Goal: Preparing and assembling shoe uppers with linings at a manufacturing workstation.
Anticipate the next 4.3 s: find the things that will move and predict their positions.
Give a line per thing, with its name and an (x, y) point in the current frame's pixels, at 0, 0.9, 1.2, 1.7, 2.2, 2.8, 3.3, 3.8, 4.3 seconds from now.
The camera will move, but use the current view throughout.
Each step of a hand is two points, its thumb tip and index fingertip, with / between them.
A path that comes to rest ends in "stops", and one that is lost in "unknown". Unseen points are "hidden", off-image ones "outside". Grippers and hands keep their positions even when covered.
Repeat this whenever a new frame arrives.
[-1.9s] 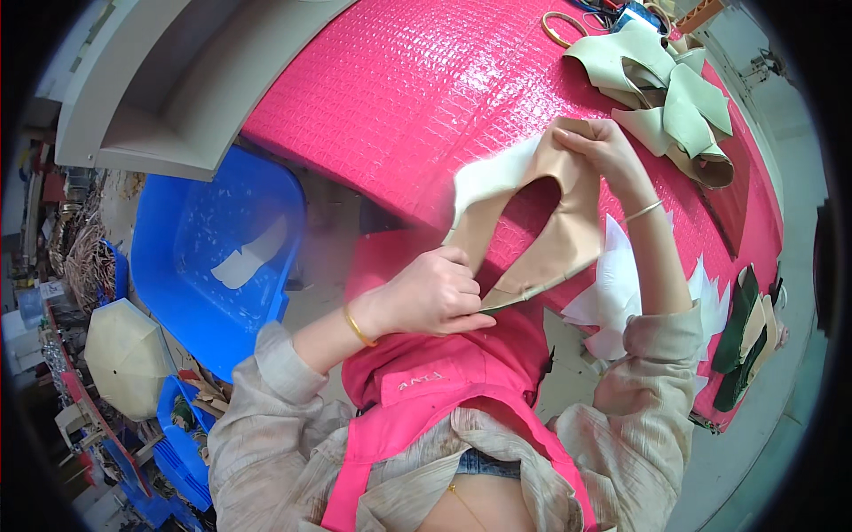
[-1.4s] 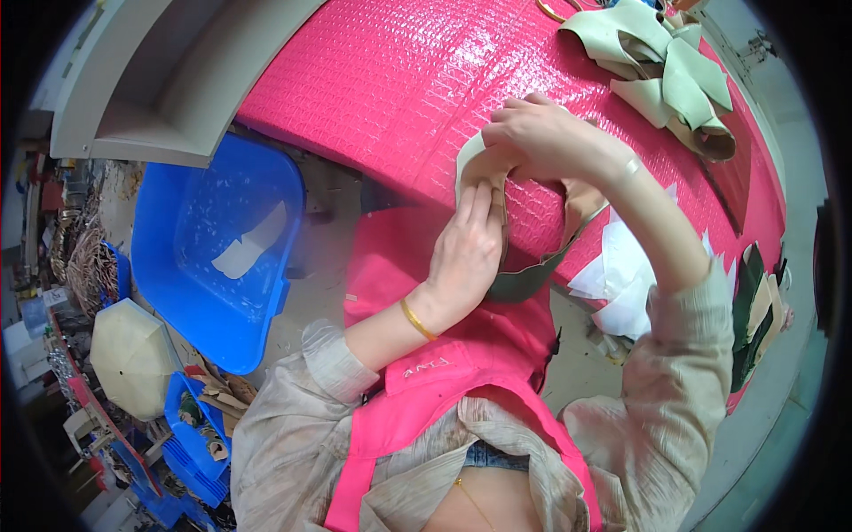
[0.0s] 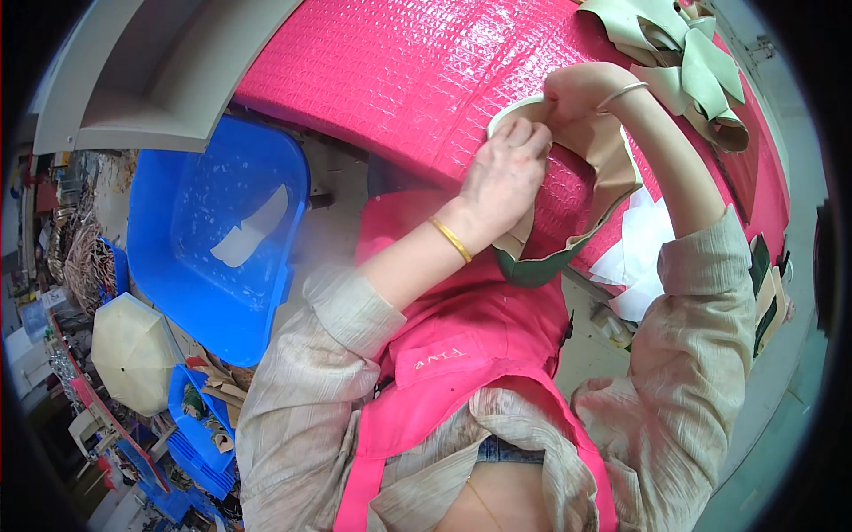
green and cream shoe upper with tan lining: (579, 166) (591, 163) (604, 165) (589, 178) (593, 175) (582, 176) (563, 183) (553, 185) (578, 182)
left hand: (536, 171)/(540, 142) (564, 168)/(571, 145) (577, 193)/(559, 178) (561, 184)/(572, 155) (583, 181)/(595, 155) (551, 197)/(541, 182) (615, 152)/(602, 153) (582, 144)/(585, 129) (564, 142)/(560, 128)
right hand: (560, 131)/(558, 112) (604, 132)/(620, 122) (605, 161)/(597, 135) (592, 143)/(600, 128) (616, 157)/(622, 136) (610, 167)/(611, 152) (618, 207)/(612, 194) (581, 178)/(573, 150) (548, 135)/(545, 132)

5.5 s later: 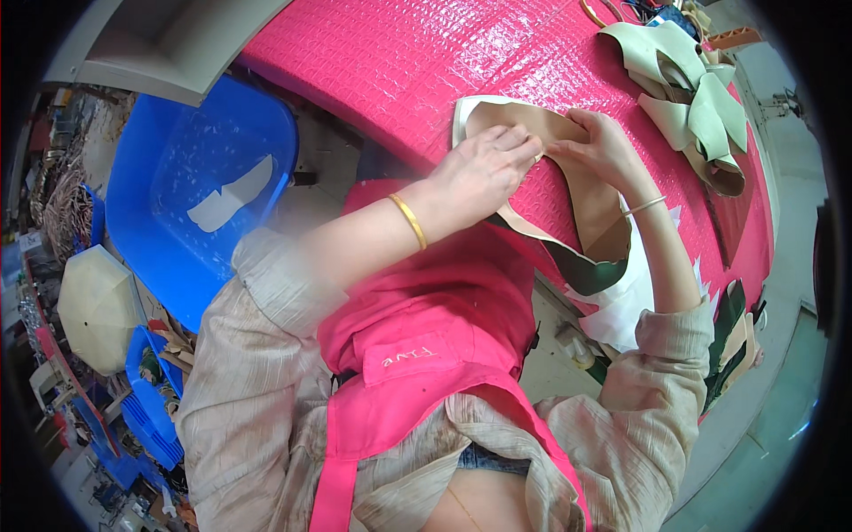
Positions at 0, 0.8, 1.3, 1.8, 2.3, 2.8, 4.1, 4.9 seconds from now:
green and cream shoe upper with tan lining: (559, 173) (569, 181) (563, 200) (546, 195) (527, 174) (543, 160) (560, 123) (549, 128)
left hand: (514, 177)/(532, 152) (540, 194)/(554, 164) (528, 197)/(552, 182) (521, 193)/(552, 179) (497, 182)/(526, 154) (513, 84)/(529, 74) (489, 152)/(489, 144) (477, 160)/(484, 137)
right hand: (551, 134)/(568, 123) (588, 156)/(593, 117) (585, 240)/(602, 192) (565, 246)/(558, 202) (547, 223)/(544, 170) (593, 150)/(597, 120) (503, 164)/(510, 146) (518, 137)/(524, 125)

